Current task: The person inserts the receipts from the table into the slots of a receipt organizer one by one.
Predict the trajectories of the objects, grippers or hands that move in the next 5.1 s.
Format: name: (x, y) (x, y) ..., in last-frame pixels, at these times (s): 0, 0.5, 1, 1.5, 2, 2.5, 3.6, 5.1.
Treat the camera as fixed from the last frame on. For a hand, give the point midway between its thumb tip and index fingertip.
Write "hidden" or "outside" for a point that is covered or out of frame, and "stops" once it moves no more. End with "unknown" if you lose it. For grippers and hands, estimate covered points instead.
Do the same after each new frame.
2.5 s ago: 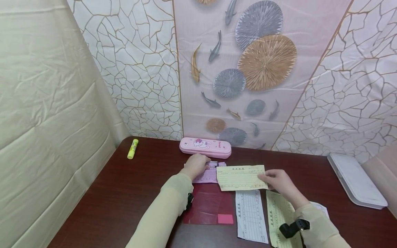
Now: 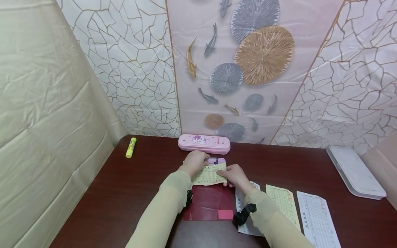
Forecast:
yellow receipt: (208, 175) (207, 175) (210, 174) (213, 173) (212, 170) (214, 170) (218, 171) (218, 171)
white receipt: (244, 215) (244, 215) (244, 215) (244, 215) (244, 215) (244, 215) (244, 215) (260, 213)
right hand: (223, 174) (223, 174) (221, 173) (224, 169) (224, 167) (226, 167) (242, 174) (252, 182)

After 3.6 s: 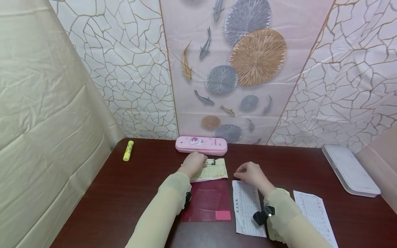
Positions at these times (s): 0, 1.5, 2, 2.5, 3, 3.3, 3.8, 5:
white receipt: (247, 207) (251, 210) (250, 208) (245, 207) (244, 205) (241, 204) (231, 200) (214, 182)
right hand: (239, 174) (249, 182) (248, 182) (249, 182) (255, 182) (254, 181) (247, 180) (235, 176)

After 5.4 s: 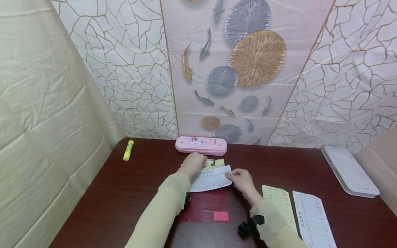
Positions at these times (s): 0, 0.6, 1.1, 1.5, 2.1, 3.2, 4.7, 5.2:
right hand: (231, 175) (227, 173) (223, 178) (222, 177) (220, 176) (222, 171) (231, 172) (243, 177)

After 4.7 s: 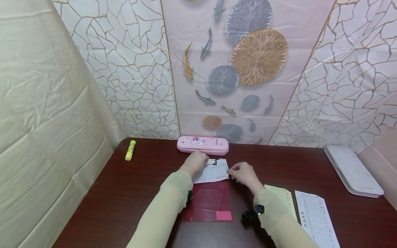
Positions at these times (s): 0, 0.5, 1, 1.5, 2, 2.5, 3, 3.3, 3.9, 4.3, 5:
yellow receipt: (284, 202) (284, 202) (284, 202) (284, 202) (284, 202) (283, 217) (278, 219) (274, 215) (268, 207) (264, 201) (248, 194)
right hand: (233, 172) (244, 177) (259, 185) (271, 187) (273, 187) (273, 189) (276, 189) (279, 188) (281, 187) (281, 184) (266, 181)

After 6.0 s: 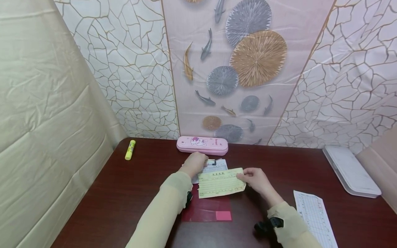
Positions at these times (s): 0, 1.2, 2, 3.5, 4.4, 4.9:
yellow receipt: (221, 183) (208, 177) (208, 178) (208, 175) stops
right hand: (242, 175) (227, 171) (224, 172) (220, 169) (222, 166) (211, 177)

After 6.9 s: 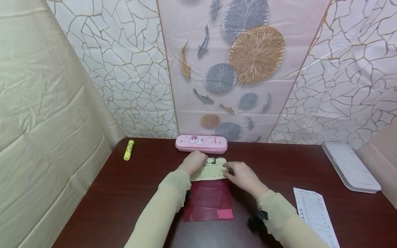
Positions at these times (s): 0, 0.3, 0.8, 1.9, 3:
white receipt: (315, 216) (315, 216) (315, 216) (313, 217) (284, 199)
right hand: (227, 169) (246, 169) (276, 179) (309, 191) (303, 189)

